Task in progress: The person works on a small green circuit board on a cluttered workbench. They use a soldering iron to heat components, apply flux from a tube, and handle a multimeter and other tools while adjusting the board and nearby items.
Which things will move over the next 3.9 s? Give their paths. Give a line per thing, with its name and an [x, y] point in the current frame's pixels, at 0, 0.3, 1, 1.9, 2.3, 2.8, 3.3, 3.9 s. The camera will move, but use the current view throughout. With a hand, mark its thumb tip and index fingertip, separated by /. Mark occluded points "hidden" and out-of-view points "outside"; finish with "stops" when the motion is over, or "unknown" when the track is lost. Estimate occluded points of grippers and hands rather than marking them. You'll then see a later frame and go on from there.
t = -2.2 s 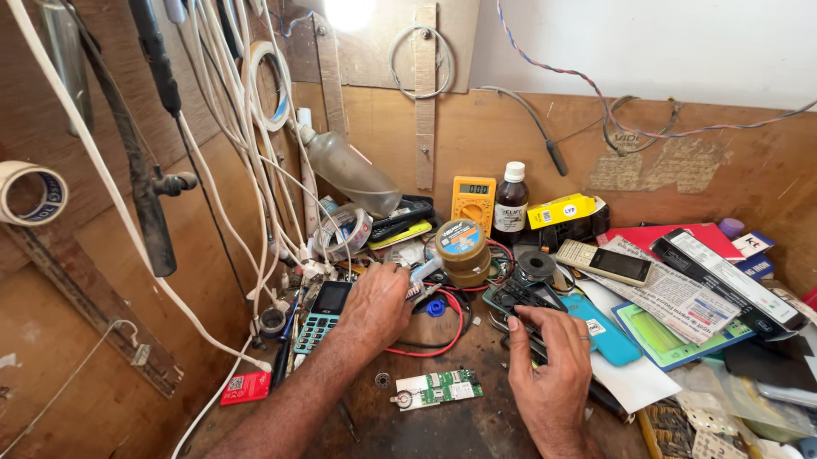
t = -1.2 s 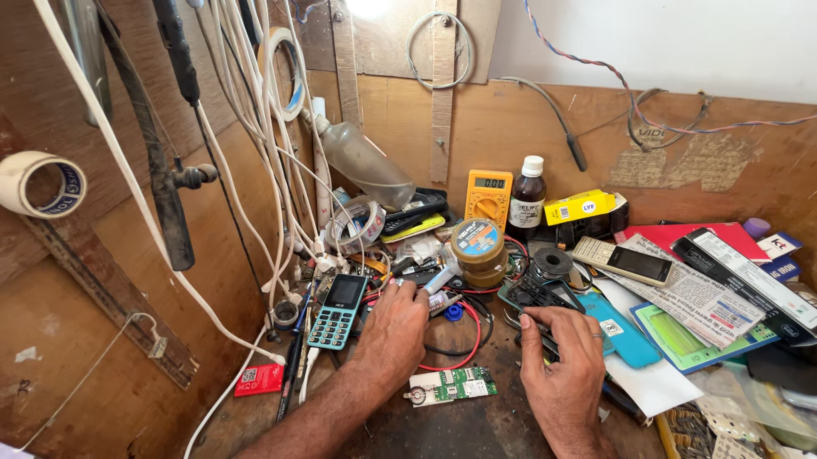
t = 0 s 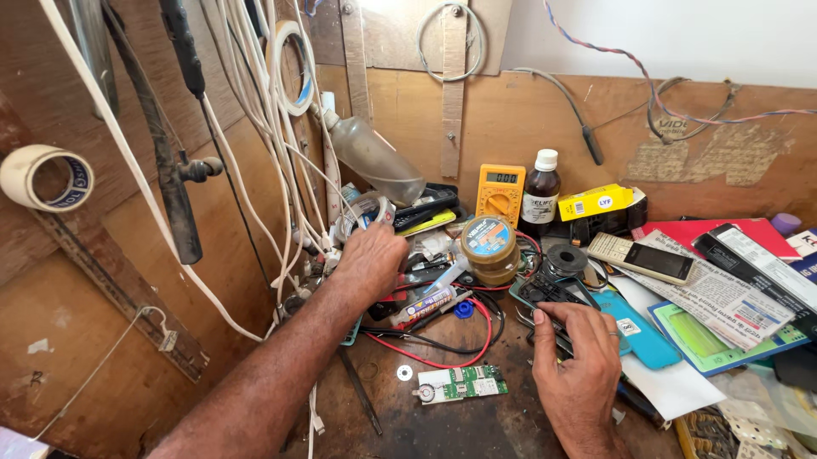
left hand: [393, 268]/[394, 266] [383, 256]/[388, 250] [417, 274]/[403, 256] [430, 265]/[428, 264] [424, 256]/[420, 257] [415, 258]/[418, 253] [416, 236]/[416, 237] [416, 262]/[421, 259]

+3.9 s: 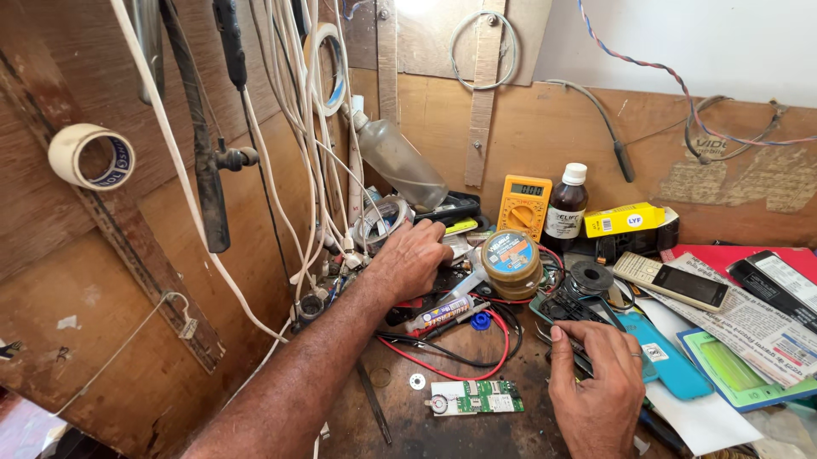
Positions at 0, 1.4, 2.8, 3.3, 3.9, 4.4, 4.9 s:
left hand: [434, 268]/[439, 265] [424, 266]/[425, 263] [432, 262]/[429, 260] [538, 242]/[535, 219] [591, 287]/[581, 265] [567, 244]/[570, 236] [596, 296]/[586, 270]
right hand: [556, 332]/[563, 328] [557, 334]/[564, 333] [558, 331]/[565, 329] [602, 331]/[628, 318] [615, 331]/[648, 323] stops

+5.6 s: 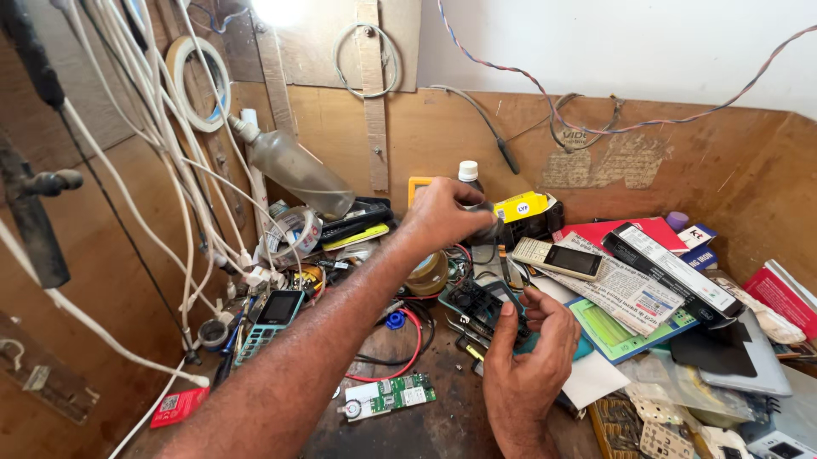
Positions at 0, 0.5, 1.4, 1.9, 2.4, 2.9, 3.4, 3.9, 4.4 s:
dark solder wire spool: [484, 229] [517, 268] [516, 262] [516, 262] [526, 247] [461, 287] [441, 324] [433, 327] [423, 347]
left hand: [495, 218]/[480, 200] [524, 257]/[506, 238] [472, 234]/[474, 226] [487, 237]/[486, 228] [530, 263]/[527, 240] [466, 265]/[462, 272] [455, 314]/[431, 292] [449, 334]/[426, 298] [437, 365]/[432, 314]
right hand: [506, 306]/[528, 294] [505, 304]/[528, 291] [500, 305]/[522, 292] [500, 306]/[521, 293] [502, 304]/[521, 292] [512, 296]/[531, 287] [465, 329]/[475, 314] [469, 325]/[473, 334] [488, 315]/[481, 322]

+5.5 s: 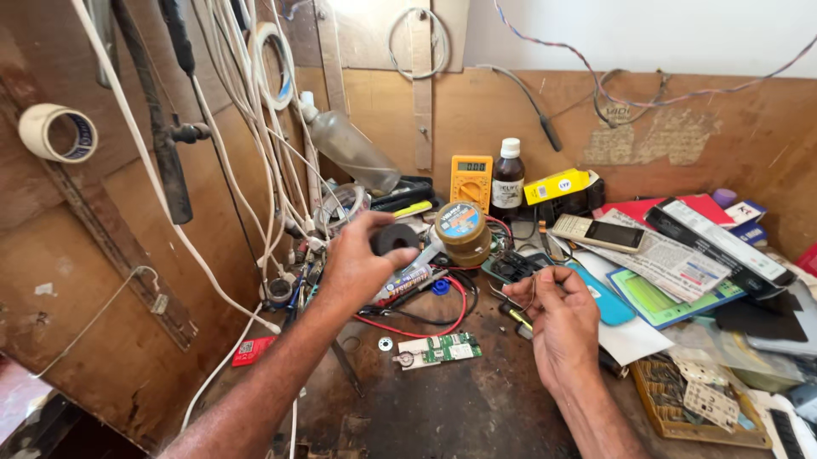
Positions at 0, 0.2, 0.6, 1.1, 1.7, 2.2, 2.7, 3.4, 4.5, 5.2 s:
dark solder wire spool: [394, 242] [373, 239] [386, 249] [377, 251] stops
short piece of solder wire: [506, 296] [505, 295] [496, 291] [492, 284] [464, 301] [470, 331] hidden hidden hidden hidden
left hand: [409, 254]/[390, 222] [384, 242]/[367, 220] [388, 230]/[378, 217] [490, 295]/[493, 280] [465, 300]/[461, 299] [467, 328]/[460, 325] [492, 352]/[487, 351] [496, 338]/[494, 339] [561, 344]/[556, 338] [579, 349]/[572, 343]
right hand: [544, 272]/[537, 276] [536, 272]/[528, 276] [516, 278]/[508, 287] [493, 296]/[491, 292] [511, 331]/[516, 332] [502, 336]/[536, 322] [538, 314]/[547, 316] [523, 341]/[528, 338] [739, 323]/[723, 318] outside

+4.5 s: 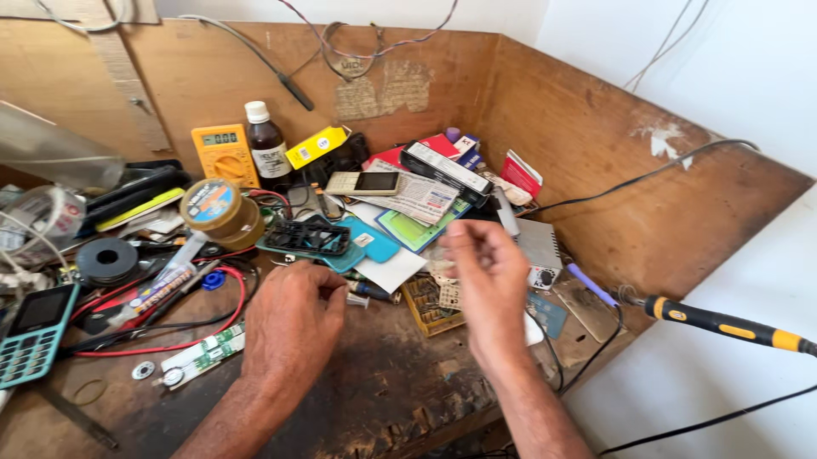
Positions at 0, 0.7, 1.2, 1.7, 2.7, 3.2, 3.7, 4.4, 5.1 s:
purple-handled soldering iron: [590, 283] [590, 283] [598, 279] [609, 282] [615, 295] [599, 291] [588, 281] stops
left hand: [340, 293]/[336, 290] [356, 292]/[351, 289] [334, 299]/[330, 295] [312, 312]/[308, 311] [332, 315]/[324, 309] [332, 315]/[324, 312] [328, 318]/[321, 318] [321, 319]/[318, 317] [315, 317]/[312, 315]
right hand: [456, 230]/[450, 229] [594, 301]/[597, 303] [588, 281]/[614, 277] [610, 270]/[629, 275] [597, 280]/[606, 287] [581, 273]/[572, 299] [543, 274]/[548, 283] [548, 274]/[553, 290] [574, 274]/[573, 285]

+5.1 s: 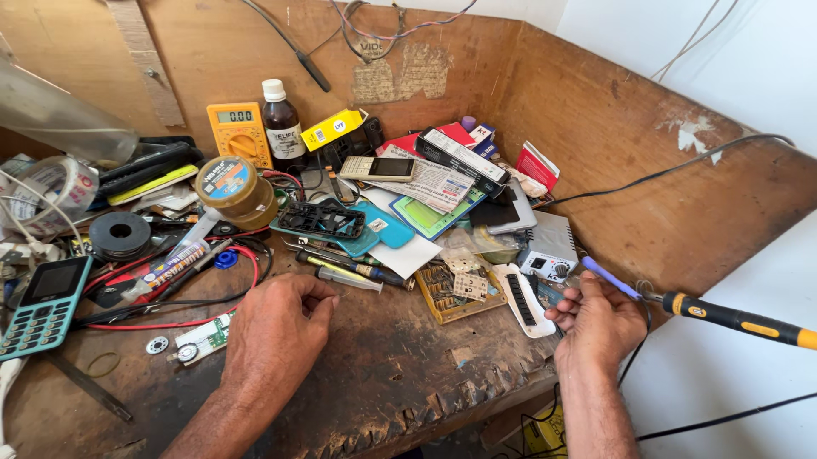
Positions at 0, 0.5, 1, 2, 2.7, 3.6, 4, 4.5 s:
purple-handled soldering iron: [609, 278] [613, 280] [625, 279] [436, 316] [403, 318] [400, 319] [419, 309] [425, 305]
left hand: [330, 303]/[326, 301] [320, 308]/[316, 304] [318, 315]/[312, 315] [308, 303]/[299, 305] [309, 303]/[301, 304] [308, 302]/[302, 304] [291, 291]/[289, 293] [223, 277]/[225, 269]
right hand: [587, 270]/[586, 282] [608, 275]/[602, 279] [627, 274]/[643, 282] [416, 303]/[416, 299] [382, 318]/[375, 305] [376, 320]/[371, 307] [396, 304]/[386, 297] [407, 295]/[394, 296]

